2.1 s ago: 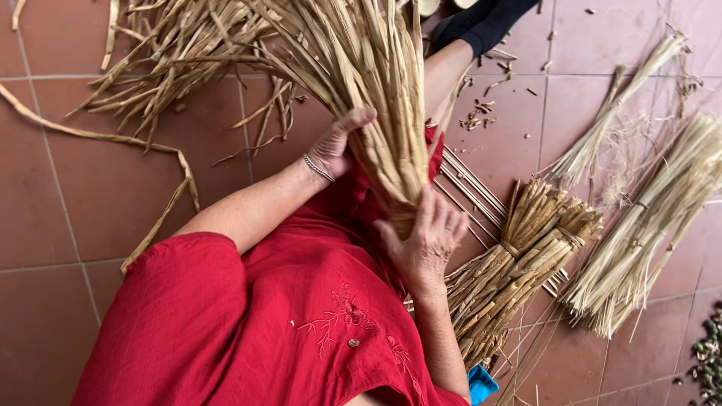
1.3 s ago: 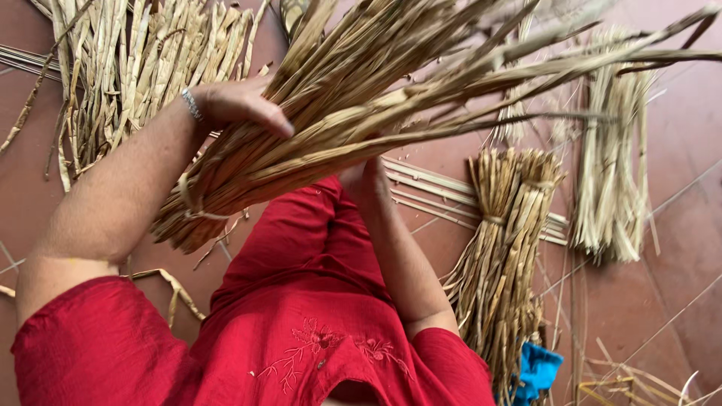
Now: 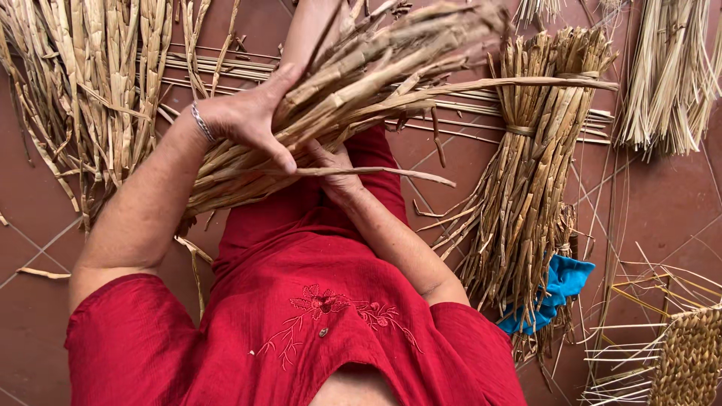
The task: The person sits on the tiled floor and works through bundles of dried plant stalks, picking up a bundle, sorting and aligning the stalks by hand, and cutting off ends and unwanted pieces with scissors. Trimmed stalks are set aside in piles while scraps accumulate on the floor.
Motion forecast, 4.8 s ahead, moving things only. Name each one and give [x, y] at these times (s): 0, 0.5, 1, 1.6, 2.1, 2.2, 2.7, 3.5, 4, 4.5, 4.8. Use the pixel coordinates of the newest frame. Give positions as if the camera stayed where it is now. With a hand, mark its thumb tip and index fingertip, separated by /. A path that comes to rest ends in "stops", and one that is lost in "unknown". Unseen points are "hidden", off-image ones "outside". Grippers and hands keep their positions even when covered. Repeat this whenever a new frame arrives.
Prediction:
tied bundle of dried stalks: [310, 118] [313, 127] [313, 104] [298, 102] [201, 103] [195, 111] [226, 96] [284, 118] stops
black metal scissors: hidden hidden hidden hidden [376, 179] [376, 179] [368, 170] [350, 147] [375, 143] [369, 137] [370, 139]
left hand: [288, 173]/[310, 58] [302, 160]/[316, 73] [307, 137]/[293, 35] [306, 118]/[297, 91] [223, 111]/[217, 73] [212, 121]/[207, 86] [244, 117]/[241, 78] [284, 153]/[276, 120] [284, 154]/[284, 126] [289, 157]/[288, 128] [293, 157]/[292, 131]
right hand: [305, 132]/[301, 116] [307, 143]/[304, 120] [317, 98]/[312, 83] [296, 113]/[301, 102] [395, 126]/[396, 129] [372, 153]/[376, 148] [359, 171]/[362, 160] [382, 144]/[325, 142] [390, 148]/[354, 135] [368, 137]/[355, 155] [357, 138]/[367, 124]

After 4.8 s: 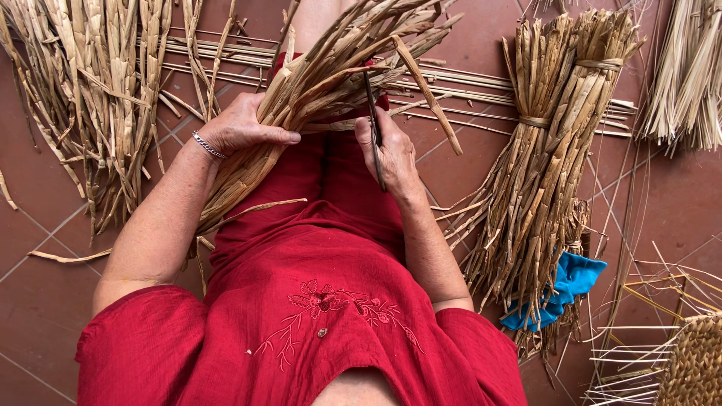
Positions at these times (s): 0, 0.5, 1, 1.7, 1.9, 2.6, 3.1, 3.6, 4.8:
tied bundle of dried stalks: [288, 101] [284, 101] [288, 104] [288, 105] [288, 103] [295, 96] [295, 95] [281, 99] [279, 114]
black metal scissors: [375, 124] [376, 131] [373, 129] [371, 132] [370, 133] [373, 128] [371, 123] [397, 139] [430, 143]
left hand: [294, 142]/[295, 114] [291, 137]/[292, 110] [293, 143]/[294, 115] [294, 142]/[294, 114] [295, 140]/[294, 111] [302, 130]/[299, 108] [302, 131]/[300, 108] [284, 134]/[289, 114] [275, 159]/[288, 131]
right hand: [362, 123]/[373, 108] [364, 132]/[365, 124] [356, 134]/[374, 112] [355, 143]/[371, 116] [351, 144]/[373, 112] [358, 146]/[378, 106] [353, 137]/[377, 105] [387, 154]/[382, 127] [405, 147]/[429, 103]

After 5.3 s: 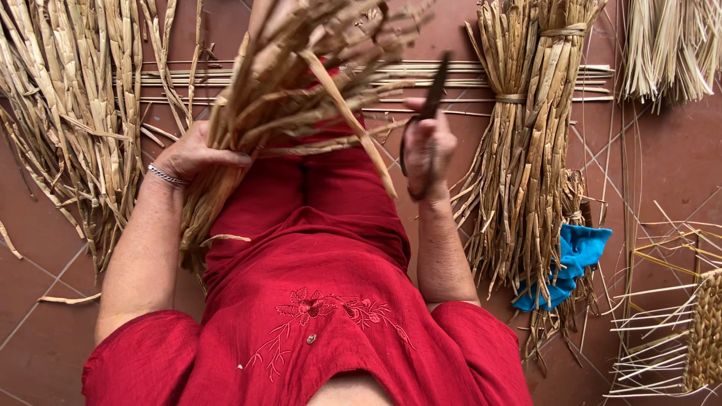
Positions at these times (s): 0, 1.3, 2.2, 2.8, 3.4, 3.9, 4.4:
tied bundle of dried stalks: [243, 118] [221, 127] [208, 124] [205, 121] [205, 121] [212, 124] [228, 127]
black metal scissors: [426, 115] [378, 132] [367, 142] [398, 122] [405, 125] [436, 117] [486, 108]
left hand: [245, 165]/[253, 134] [229, 161]/[234, 110] [216, 155]/[222, 117] [203, 159]/[218, 107] [204, 158]/[221, 111] [204, 163]/[228, 112] [218, 170]/[230, 106]
right hand: [428, 123]/[408, 103] [366, 133]/[374, 126] [379, 130]/[347, 150] [405, 115]/[378, 115] [417, 113]/[385, 123] [460, 101]/[415, 106] [484, 101]/[460, 85]

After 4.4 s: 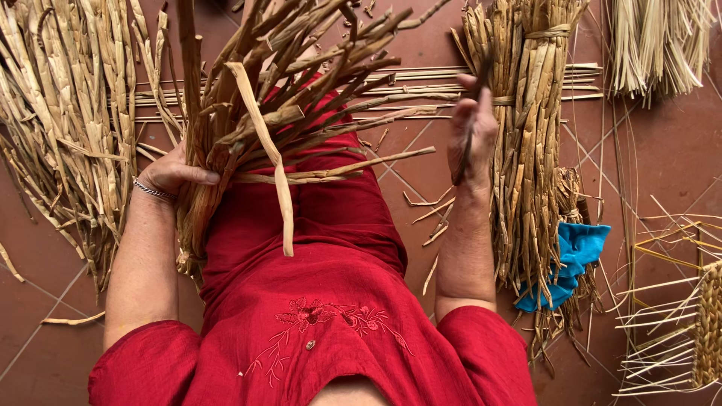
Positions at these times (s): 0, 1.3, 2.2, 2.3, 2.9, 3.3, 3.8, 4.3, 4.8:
tied bundle of dried stalks: [223, 141] [240, 140] [263, 144] [264, 142] [265, 142] [271, 145] [266, 141] [275, 149] [259, 149]
black metal scissors: [474, 111] [451, 103] [462, 91] [463, 96] [475, 104] [439, 110] [471, 111] [464, 107] [483, 116]
left hand: [214, 183]/[225, 120] [233, 184]/[246, 158] [243, 199]/[252, 179] [242, 196]/[254, 175] [244, 197]/[256, 176] [246, 199]/[257, 180] [246, 196]/[258, 171] [246, 203]/[256, 184] [245, 193]/[256, 173]
right hand: [471, 104]/[448, 89] [449, 116]/[432, 91] [454, 80]/[445, 87] [459, 83]/[443, 100] [472, 108]/[452, 92] [431, 108]/[427, 102] [474, 107]/[448, 106] [464, 108]/[446, 112] [501, 106]/[464, 118]

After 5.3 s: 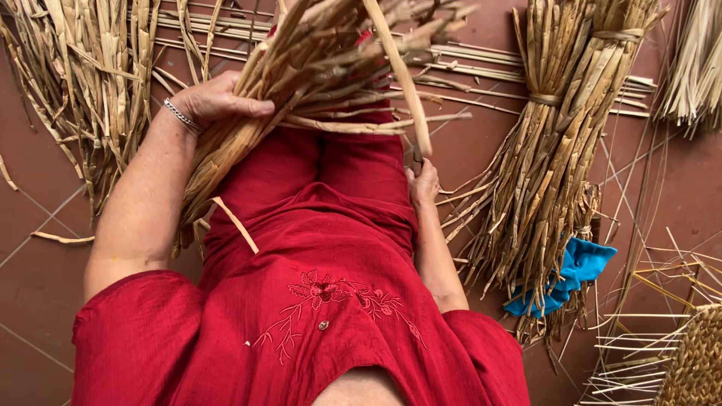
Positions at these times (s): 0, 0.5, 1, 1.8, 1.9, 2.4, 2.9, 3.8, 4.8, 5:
tied bundle of dried stalks: [265, 85] [263, 82] [386, 80] [693, 173] [699, 192] [521, 140] [517, 83] stops
black metal scissors: [411, 158] [418, 172] [418, 172] [418, 172] [418, 172] [418, 172] [418, 172] [418, 172] hidden hidden
left hand: [268, 111]/[278, 100] [266, 101]/[275, 89] [401, 122]/[416, 54] [314, 55]/[310, 33] [311, 76]/[314, 59] [334, 102]/[339, 96] [339, 102]/[345, 97] [303, 66]/[309, 59] unknown
right hand: [405, 159]/[421, 147] [421, 143]/[425, 137] [352, 134]/[354, 81] [715, 240]/[716, 190] [714, 258]/[717, 215] [549, 170]/[529, 155] [508, 161]/[459, 135] [445, 87]/[458, 81] outside [358, 18]/[356, 9]

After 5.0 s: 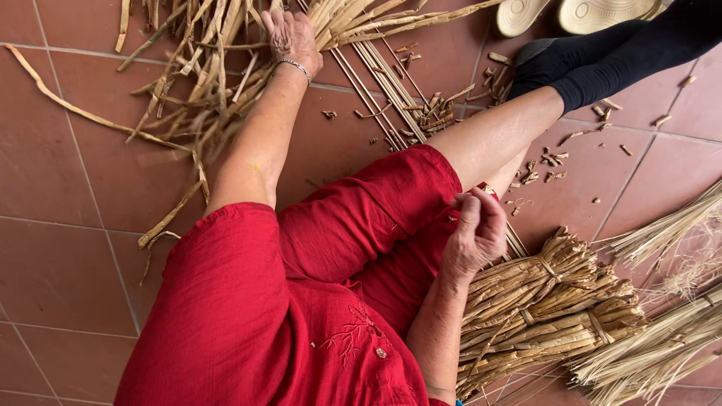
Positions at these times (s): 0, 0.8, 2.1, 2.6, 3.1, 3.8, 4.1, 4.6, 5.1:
untied bunch of dried stalks: hidden [358, 104] [421, 209] [369, 191] [276, 123] [173, 145] [226, 71] [252, 132] [287, 110]
loose heap of dried stalks: [203, 62] [203, 62] hidden [70, 202] stops
right hand: [472, 202]/[477, 194] [358, 91]/[358, 81] [439, 182]/[438, 158] [381, 162]/[375, 156] [329, 151]/[321, 128] [234, 112]/[229, 85] [201, 99]/[212, 52] [242, 121]/[267, 80] [279, 114]/[287, 85]

